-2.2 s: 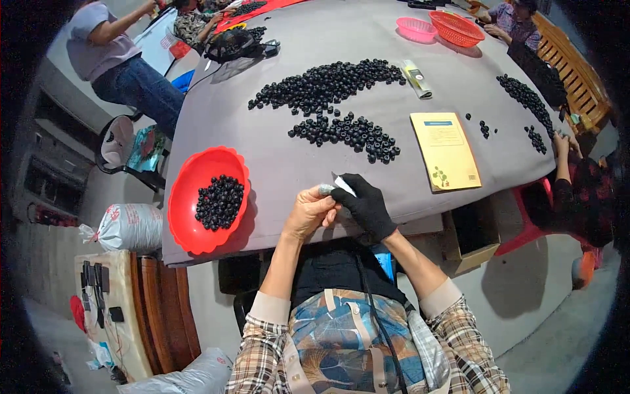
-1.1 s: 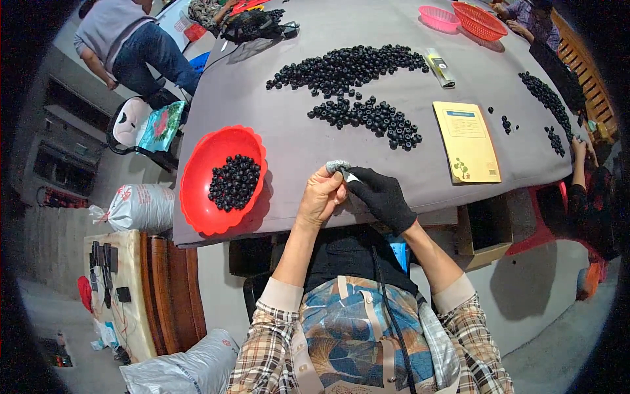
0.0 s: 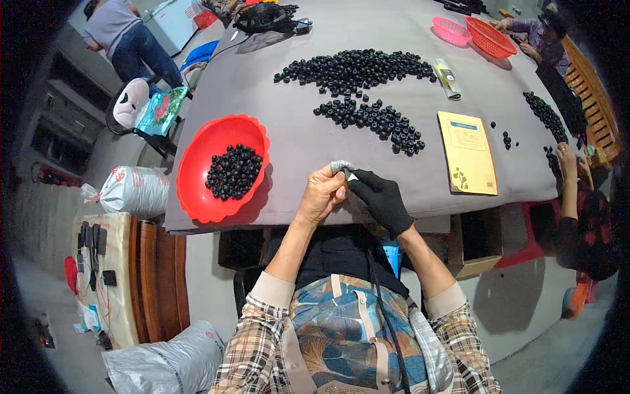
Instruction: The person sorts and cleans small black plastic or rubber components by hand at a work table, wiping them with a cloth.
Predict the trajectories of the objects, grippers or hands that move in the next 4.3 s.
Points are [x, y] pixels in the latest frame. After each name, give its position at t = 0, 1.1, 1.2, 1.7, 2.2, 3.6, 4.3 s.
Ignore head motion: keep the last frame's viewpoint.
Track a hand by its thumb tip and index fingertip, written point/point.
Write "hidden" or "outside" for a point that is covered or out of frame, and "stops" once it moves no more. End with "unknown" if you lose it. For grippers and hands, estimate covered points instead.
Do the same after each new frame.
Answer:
small knife with white-wrapped handle: [352, 176] [352, 177] [352, 177] [348, 176] [352, 172] [402, 148] [377, 165]
left hand: [344, 172]/[348, 171] [340, 171]/[347, 169] [340, 171]/[346, 169] [338, 175]/[345, 172] [234, 163]/[231, 148] [379, 155]/[379, 147] [364, 184]/[367, 174]
right hand: [356, 186]/[352, 174] [357, 189]/[351, 180] [357, 190]/[351, 179] [352, 195]/[347, 178] [355, 184]/[349, 174] [400, 158]/[397, 153] [370, 174]/[376, 162]

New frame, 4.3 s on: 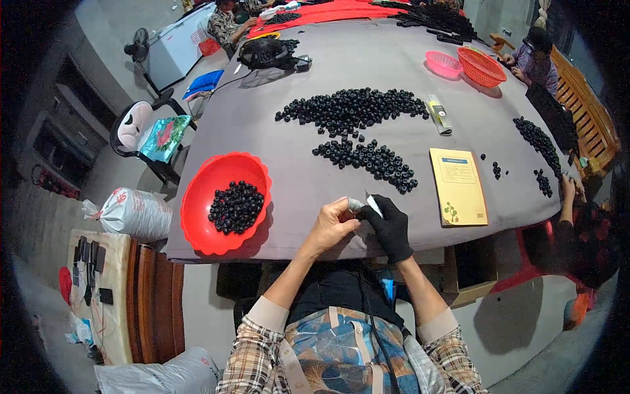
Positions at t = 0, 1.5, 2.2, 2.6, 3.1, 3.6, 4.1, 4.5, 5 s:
small knife with white-wrapped handle: [372, 203] [353, 214] [351, 216] [351, 215] [351, 215] [352, 213] [352, 215] [354, 211] [362, 200]
small black ring component: [357, 215] [345, 209] [344, 210] [343, 210] [344, 211] [346, 212] [345, 210] [347, 216] hidden
left hand: [360, 222]/[362, 212] [341, 209]/[345, 204] [341, 211]/[345, 206] [343, 211]/[346, 206] [344, 213]/[349, 208] [345, 214]/[350, 210] [343, 212]/[348, 207] [343, 217]/[347, 211] [257, 196]/[251, 182]
right hand: [366, 212]/[371, 200] [355, 221]/[352, 210] [353, 223]/[351, 211] [353, 224]/[351, 210] [353, 223]/[350, 212] [354, 223]/[349, 215] [355, 223]/[350, 217] [359, 225]/[353, 214] [366, 208]/[363, 203]

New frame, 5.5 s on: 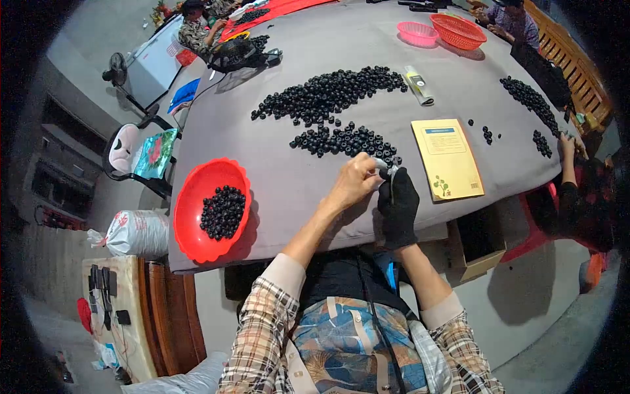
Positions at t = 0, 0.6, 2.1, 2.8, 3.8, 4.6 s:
small knife with white-wrapped handle: [393, 172] [378, 172] [342, 196] [338, 199] [337, 196] [333, 201]
left hand: [379, 177]/[379, 169] [357, 177]/[357, 177] [332, 196]/[334, 193] [329, 197]/[332, 192] [330, 198]/[336, 196] [324, 197]/[331, 194]
right hand: [386, 182]/[383, 175] [376, 186]/[372, 179] [344, 206]/[342, 196] [342, 206]/[338, 195] [341, 207]/[335, 197] [339, 210]/[334, 199]

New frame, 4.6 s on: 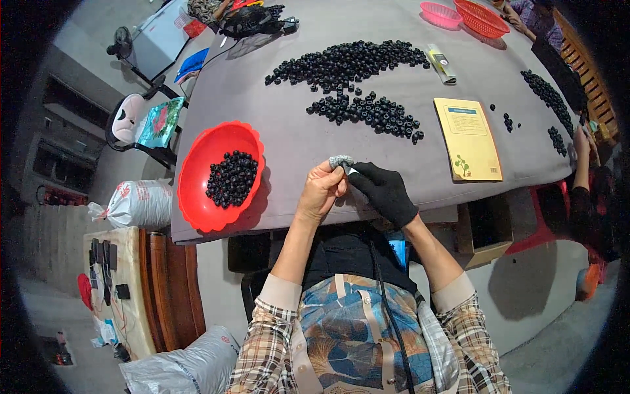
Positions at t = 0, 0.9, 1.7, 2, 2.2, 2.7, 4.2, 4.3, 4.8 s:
small knife with white-wrapped handle: [351, 170] [352, 171] [355, 164] [373, 153] [386, 154] [383, 156] [363, 165] stops
left hand: [341, 166]/[349, 163] [343, 166]/[350, 162] [234, 167]/[225, 155] [331, 155]/[332, 142] [383, 149]/[389, 137] [414, 146]/[410, 140] [349, 163]/[350, 155] [349, 164]/[351, 157] [348, 165]/[352, 161]
right hand: [358, 180]/[352, 168] [358, 179]/[354, 168] [363, 183]/[356, 167] [373, 164]/[371, 160] [384, 161]/[380, 156] [382, 165]/[380, 157] [364, 173]/[362, 161] [362, 179]/[359, 167] [363, 184]/[360, 169]

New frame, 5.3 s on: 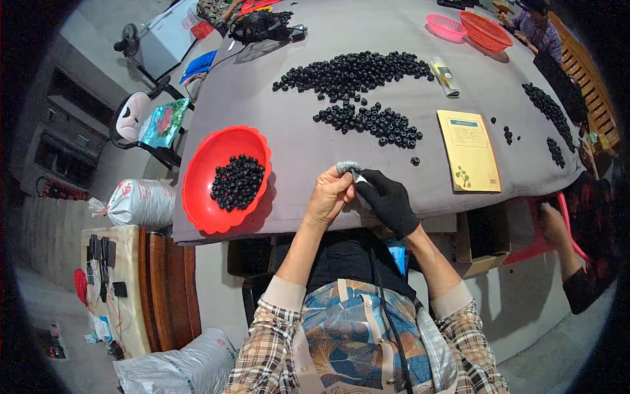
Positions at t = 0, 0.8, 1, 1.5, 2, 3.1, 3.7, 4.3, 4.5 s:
small knife with white-wrapped handle: [360, 178] [360, 178] [360, 177] [360, 176] [359, 177] [372, 182] [379, 171] [376, 170] [374, 171]
small black ring component: [415, 161] [415, 161] [415, 161] [415, 161] [415, 161] [415, 161] [390, 170] [362, 180] [361, 180]
left hand: [350, 172]/[354, 169] [351, 173]/[355, 171] [351, 174]/[356, 170] [351, 174]/[356, 170] [348, 173]/[354, 169] [400, 168]/[404, 153] [397, 159]/[395, 157] [359, 180]/[368, 179] [359, 182]/[365, 180]
right hand: [364, 188]/[360, 176] [364, 192]/[356, 178] [362, 190]/[357, 176] [362, 188]/[359, 175] [362, 188]/[359, 175] [374, 189]/[371, 178] [377, 182]/[375, 172] [369, 183]/[369, 170] [369, 181]/[369, 170]

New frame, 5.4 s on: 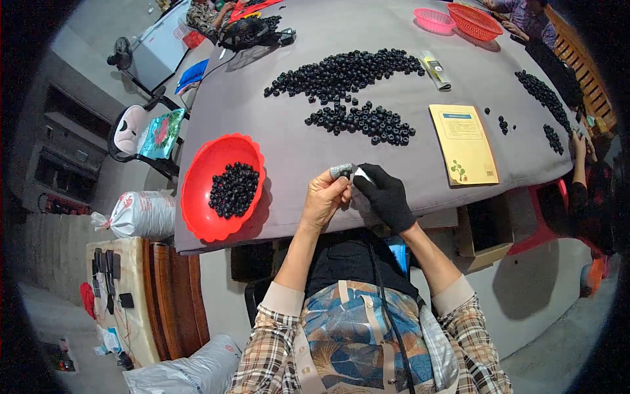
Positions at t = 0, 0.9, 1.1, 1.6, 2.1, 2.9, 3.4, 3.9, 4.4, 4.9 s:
small knife with white-wrapped handle: [360, 172] [356, 177] [353, 181] stops

